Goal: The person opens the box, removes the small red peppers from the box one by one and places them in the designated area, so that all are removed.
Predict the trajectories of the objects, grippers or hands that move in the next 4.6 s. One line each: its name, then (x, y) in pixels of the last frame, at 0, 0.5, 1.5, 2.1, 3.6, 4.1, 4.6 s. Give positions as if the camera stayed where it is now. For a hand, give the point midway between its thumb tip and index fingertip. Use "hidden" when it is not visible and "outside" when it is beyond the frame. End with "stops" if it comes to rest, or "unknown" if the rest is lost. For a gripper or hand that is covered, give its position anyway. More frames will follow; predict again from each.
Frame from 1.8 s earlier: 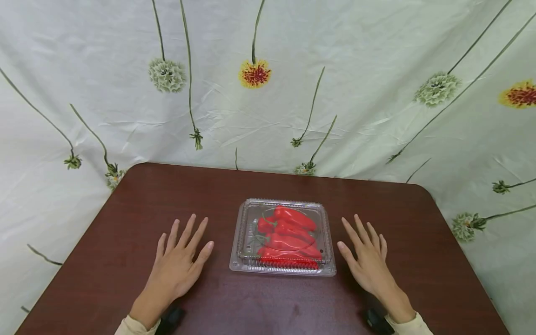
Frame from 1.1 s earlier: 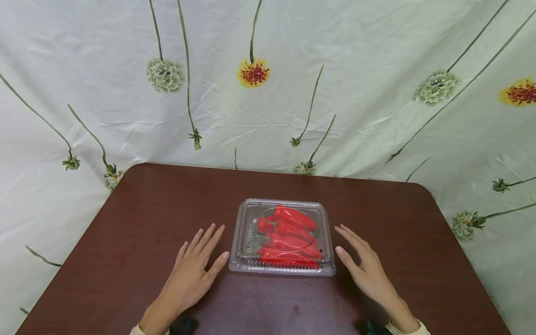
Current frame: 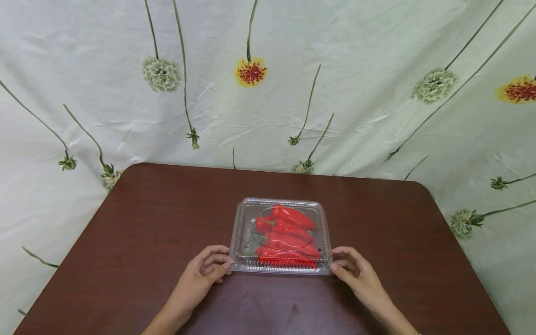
left hand: (221, 257) (222, 259) (226, 260) (227, 261) (222, 249) (220, 246) (217, 237)
right hand: (321, 259) (320, 261) (319, 263) (318, 264) (320, 254) (322, 249) (324, 242)

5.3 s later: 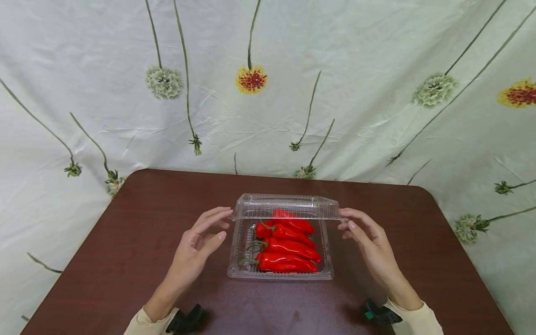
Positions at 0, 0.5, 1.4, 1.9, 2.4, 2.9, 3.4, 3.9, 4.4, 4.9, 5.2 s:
clear plastic clamshell box: (281, 237) (281, 232) (281, 224) (281, 224) (281, 228) (281, 233) stops
left hand: (218, 222) (218, 197) (230, 189) (233, 196) (235, 198) (235, 200) (235, 204) (233, 205) (226, 221) (230, 247) (232, 250)
right hand: (333, 218) (331, 199) (319, 188) (314, 192) (311, 196) (308, 199) stops

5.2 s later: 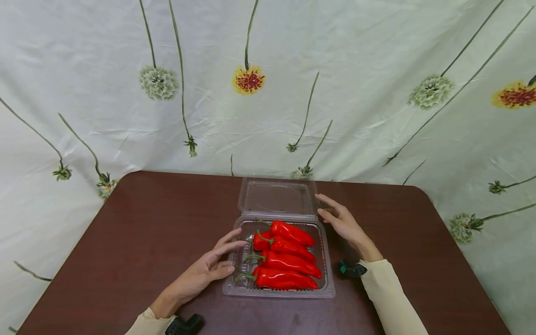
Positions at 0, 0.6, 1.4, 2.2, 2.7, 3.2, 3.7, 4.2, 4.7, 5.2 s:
right hand: (306, 203) (308, 203) (283, 251) (264, 276) (263, 278) (261, 281) stops

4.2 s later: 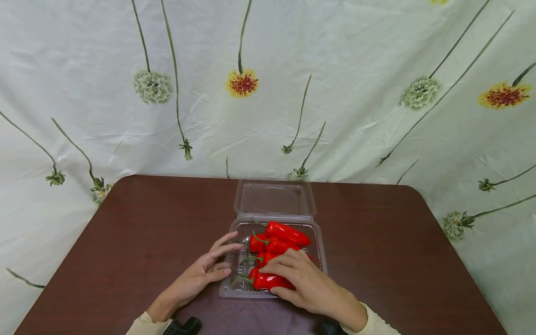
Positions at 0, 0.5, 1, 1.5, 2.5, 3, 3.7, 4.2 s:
small red pepper: (279, 280) (279, 280) (280, 281) (280, 277) (308, 246) (323, 228) (332, 208) (332, 213)
right hand: (254, 283) (254, 282) (255, 282) (257, 274) (286, 233) (304, 216) (315, 195) (316, 200)

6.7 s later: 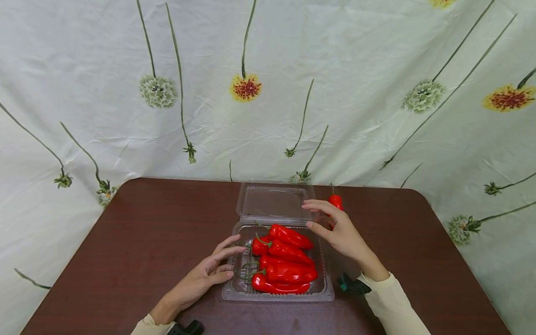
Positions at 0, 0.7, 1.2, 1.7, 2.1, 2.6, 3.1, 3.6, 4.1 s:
small red pepper: (290, 273) (290, 273) (290, 273) (287, 273) (286, 270) (290, 266) (293, 260) (297, 256) (302, 247)
right hand: (294, 217) (274, 258) (273, 276) (272, 278) (270, 274) (273, 268) (277, 263) (281, 258) (285, 248)

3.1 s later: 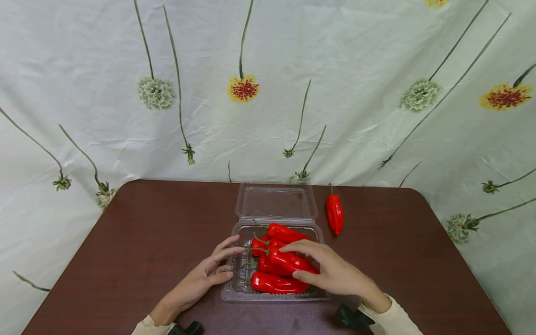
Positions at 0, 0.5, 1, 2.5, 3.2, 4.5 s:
small red pepper: (292, 260) (296, 256) (301, 247) (337, 211) (348, 211) (349, 215)
right hand: (276, 263) (280, 258) (284, 248) (321, 203) (335, 199) (338, 204)

